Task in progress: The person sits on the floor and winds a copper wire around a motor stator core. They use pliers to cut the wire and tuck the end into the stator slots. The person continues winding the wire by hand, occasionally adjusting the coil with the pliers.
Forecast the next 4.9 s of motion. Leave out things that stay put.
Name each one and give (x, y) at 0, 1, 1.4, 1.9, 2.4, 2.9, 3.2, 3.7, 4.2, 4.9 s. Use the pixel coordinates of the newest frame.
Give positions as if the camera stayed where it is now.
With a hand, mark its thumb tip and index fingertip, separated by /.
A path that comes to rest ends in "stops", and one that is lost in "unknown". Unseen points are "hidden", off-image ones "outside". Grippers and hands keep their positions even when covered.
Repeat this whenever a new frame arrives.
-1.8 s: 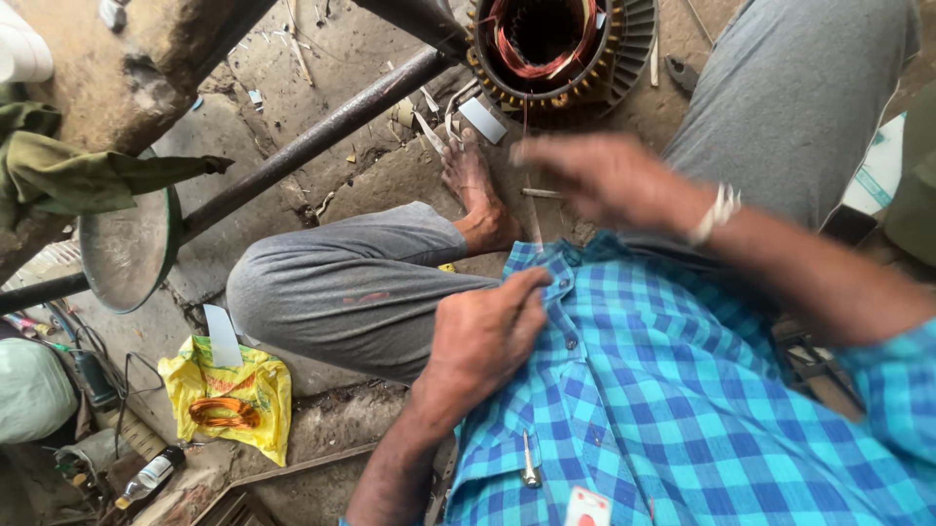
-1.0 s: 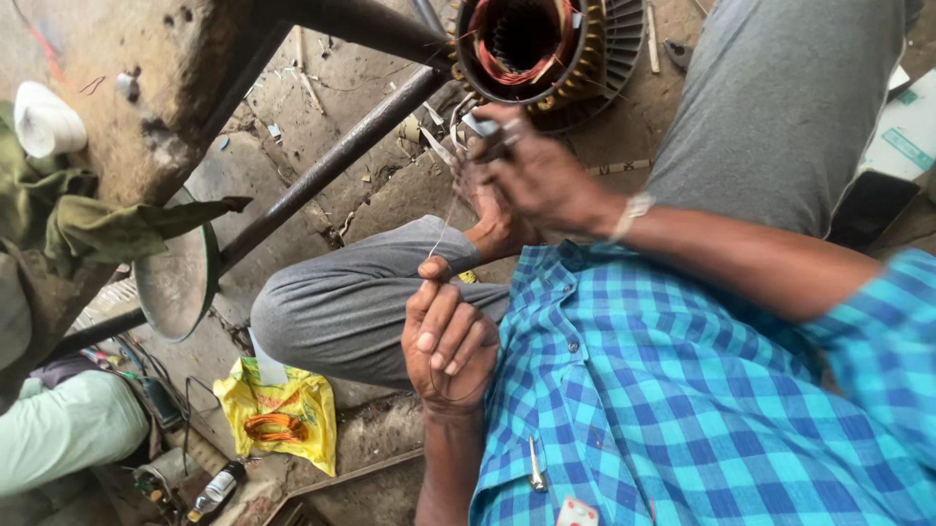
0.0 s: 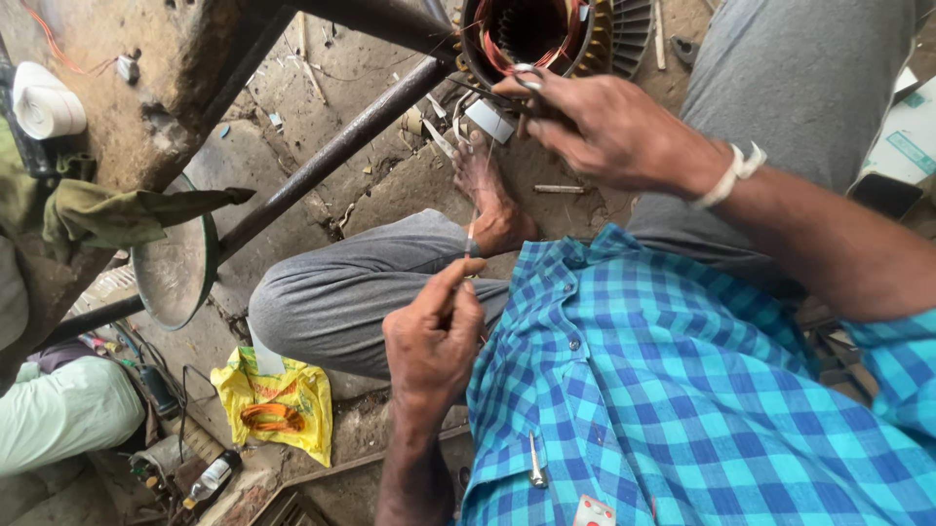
metal scissors: (529, 88) (635, 55) (636, 54) (622, 53) (617, 58) (632, 44) (638, 40) (646, 42) (646, 39) (654, 42)
thin copper wire strand: (471, 234) (506, 189) (506, 178) (575, 157) (570, 189) (582, 177) (398, 90) (410, 88) (406, 92) (426, 82)
left hand: (470, 287)/(473, 259) (501, 128)/(517, 124) (502, 215)/(511, 199) (614, 231)/(608, 227) (492, 164)/(480, 153) (520, 97)/(515, 84) (416, 75)/(426, 69) (385, 84)/(414, 75) (475, 74)/(471, 65) (476, 81)/(462, 62)
right hand: (548, 127)/(517, 93) (630, 57)/(622, 15) (626, 59)/(622, 21) (612, 54)/(605, 33) (612, 59)/(606, 44) (619, 40)/(615, 23) (627, 38)/(623, 20) (634, 38)/(632, 16) (635, 41)/(633, 20) (643, 45)/(644, 13)

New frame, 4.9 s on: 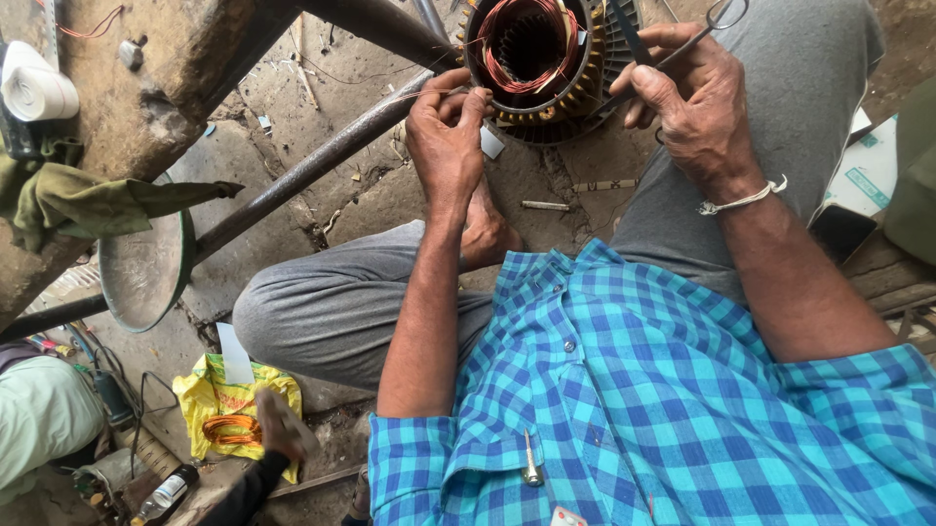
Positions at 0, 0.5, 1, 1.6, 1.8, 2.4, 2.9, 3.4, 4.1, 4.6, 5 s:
metal scissors: (649, 67) (650, 66) (655, 56) (669, 61) (678, 56) (695, 52) (726, 28) (727, 24) (721, 24) (719, 26) (704, 37)
thin copper wire strand: (431, 92) (460, 106) hidden hidden hidden hidden hidden hidden hidden hidden hidden
left hand: (479, 94)/(467, 76) (444, 90)/(449, 112) (481, 8)/outside (454, 2)/(464, 1) outside (537, 12)/outside outside outside outside (423, 44)/(420, 31) (482, 51)/(486, 24)
right hand: (639, 69)/(641, 40) (638, 66)/(638, 40) (643, 63)/(645, 33) (654, 68)/(655, 34) (661, 63)/(661, 29) (683, 45)/(679, 18) (733, 13)/outside (725, 8)/outside (718, 14)/outside (711, 17)/outside (689, 34)/(685, 22)

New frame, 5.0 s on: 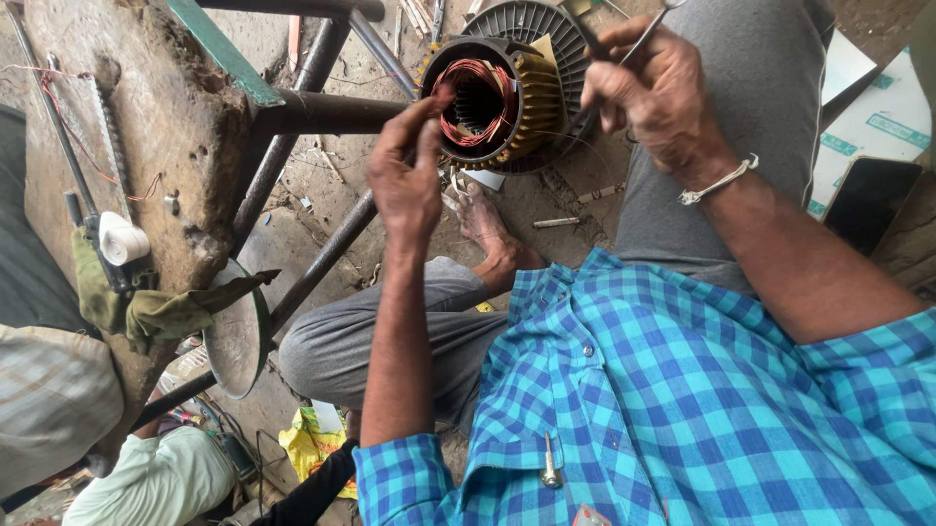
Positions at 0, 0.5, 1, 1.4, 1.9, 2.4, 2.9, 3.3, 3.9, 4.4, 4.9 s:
metal scissors: (614, 67) (608, 76) (620, 65) (601, 64) (575, 87) (564, 90) (536, 124) (524, 131) (542, 138) (520, 157) (483, 364)
left hand: (434, 122)/(433, 100) (523, 115)/(523, 89) (540, 90)/(539, 80) (524, 121)/(523, 108) (516, 114)/(517, 101) (503, 123)/(512, 107) (506, 145)/(504, 135) (506, 166)/(503, 165) (467, 247)/(504, 250) outside (452, 186)/(462, 167)
right hand: (598, 69)/(596, 59) (546, 94)/(564, 84) (575, 60)/(574, 64) (555, 72)/(559, 78) (535, 105)/(540, 105) (532, 114)/(537, 107) (521, 136)/(510, 114) (518, 149)/(512, 133) (527, 152)/(509, 141) (526, 177)/(505, 166) (470, 384)/(444, 380)

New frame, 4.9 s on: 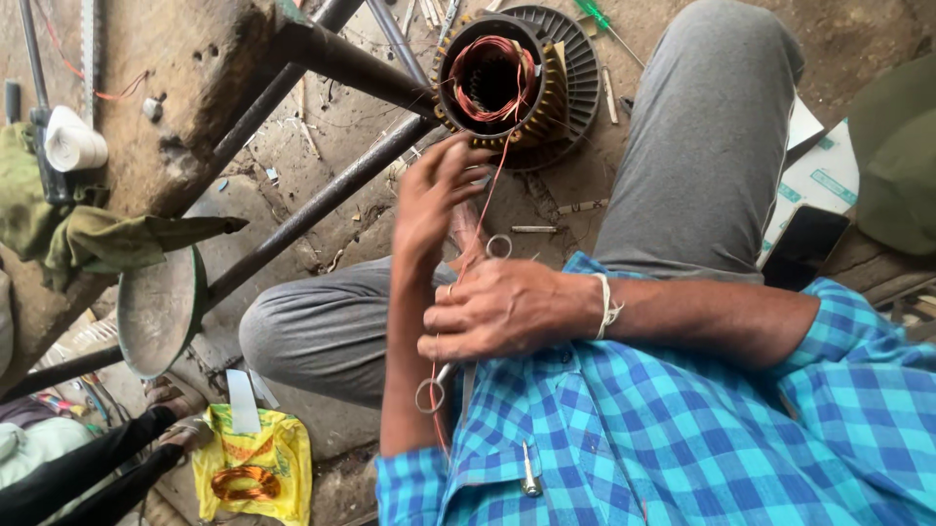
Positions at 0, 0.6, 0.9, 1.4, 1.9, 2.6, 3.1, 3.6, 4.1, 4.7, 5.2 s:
motor stator with copper windings: (509, 85) (509, 85) (509, 85) (500, 99) (511, 90) (534, 116) stops
metal scissors: (468, 329) (503, 278) (519, 226) (599, 119) (585, 130) (620, 32) (574, 99) (570, 122) (589, 103) (592, 104) (568, 99)
thin copper wire strand: (486, 205) (509, 148) (439, 197) (452, 321) (706, 246) (619, 71) (666, 191) (670, 229) (702, 231) (681, 238) (586, 207)
left hand: (457, 149)/(466, 135) (522, 108)/(524, 112) (435, 56)/(446, 60) (414, 85)/(415, 91) (438, 85)/(434, 77) (470, 96)/(480, 99) (489, 99)/(510, 94) (518, 123)/(517, 109) (489, 128)/(491, 112) (455, 88)/(467, 75) (464, 77)/(474, 81)
right hand: (453, 347)/(426, 340) (485, 276)/(446, 268) (507, 217)/(487, 196) (570, 117)/(568, 85) (553, 128)/(560, 83) (584, 34)/(569, 23) (546, 101)/(534, 108) (532, 153)/(539, 149) (568, 107)/(574, 116) (558, 117)/(562, 125) (524, 104)/(552, 129)

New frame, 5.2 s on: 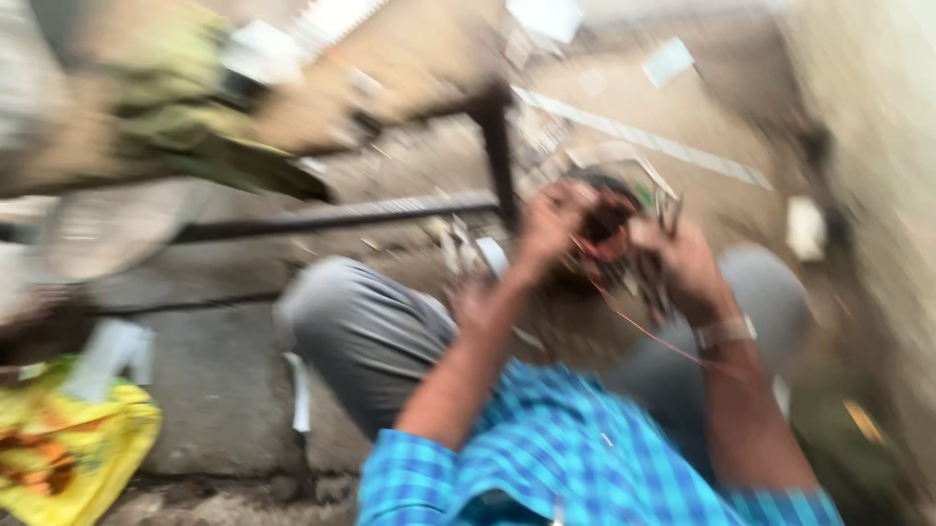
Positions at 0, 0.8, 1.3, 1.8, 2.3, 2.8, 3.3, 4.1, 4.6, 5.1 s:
metal scissors: (663, 241) (629, 191) (677, 221) (729, 252) (784, 287) (698, 265) (622, 246) hidden hidden hidden
thin copper wire strand: (629, 321) hidden hidden hidden hidden (563, 254) (562, 271) (543, 282) (532, 286) (544, 265)
left hand: (593, 182)/(593, 189) (585, 208)/(590, 220) (566, 223)/(568, 214) (591, 215)/(580, 204) (585, 224)/(579, 222) (579, 266)/(571, 262) (554, 298)/(551, 289) (533, 304)/(534, 296) (517, 303)/(515, 296) (513, 304)/(510, 301)
right hand: (629, 226)/(636, 253) (621, 186)/(622, 183) (867, 391)/(856, 373) (828, 353)/(812, 344) (764, 278)/(752, 273) (770, 275)/(769, 257) (629, 271)/(633, 245) (584, 247)/(577, 227) (570, 251)/(566, 228) (540, 291)/(529, 272)

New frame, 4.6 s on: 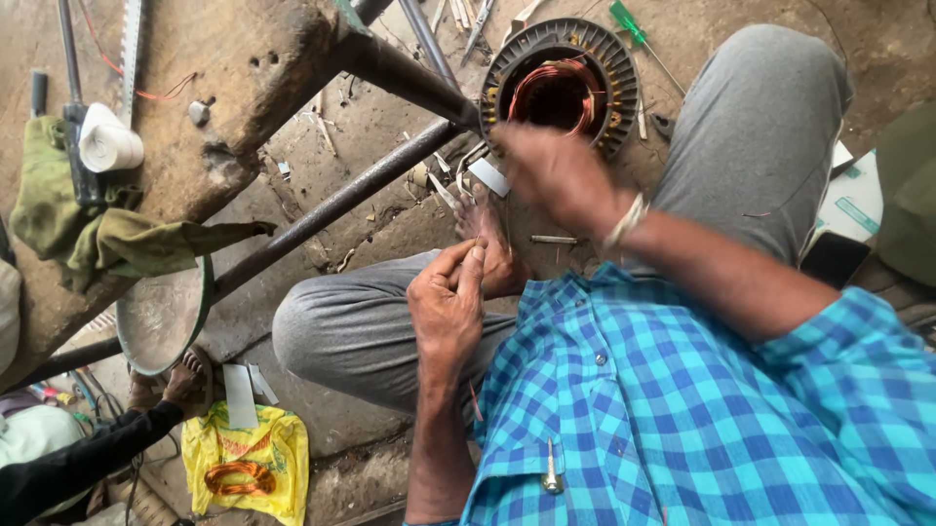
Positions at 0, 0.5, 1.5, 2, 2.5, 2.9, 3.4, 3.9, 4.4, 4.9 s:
metal scissors: hidden hidden (526, 122) (472, 220) (499, 172) (495, 171) (486, 248) (503, 182) (519, 116) (531, 122)
thin copper wire strand: (486, 226) (490, 195) (489, 203) (466, 235) (470, 225) (468, 218) (491, 199) (479, 203) (465, 210) (480, 210)
left hand: (476, 254)/(475, 244) (473, 256)/(475, 251) (463, 278)/(476, 262) (467, 269)/(464, 257) (465, 273)/(473, 269) (461, 264)/(469, 252) (458, 272)/(463, 257) (455, 272)/(466, 268) (444, 251)/(448, 259) (463, 269)/(475, 271)
right hand: (513, 163)/(497, 139) (496, 229)/(472, 216) (535, 170)/(533, 124) (487, 219)/(461, 174) (495, 202)/(479, 185) (523, 212)/(498, 175) (512, 263)/(478, 240) (509, 186)/(493, 167) (518, 153)/(513, 110) (505, 178)/(494, 152)

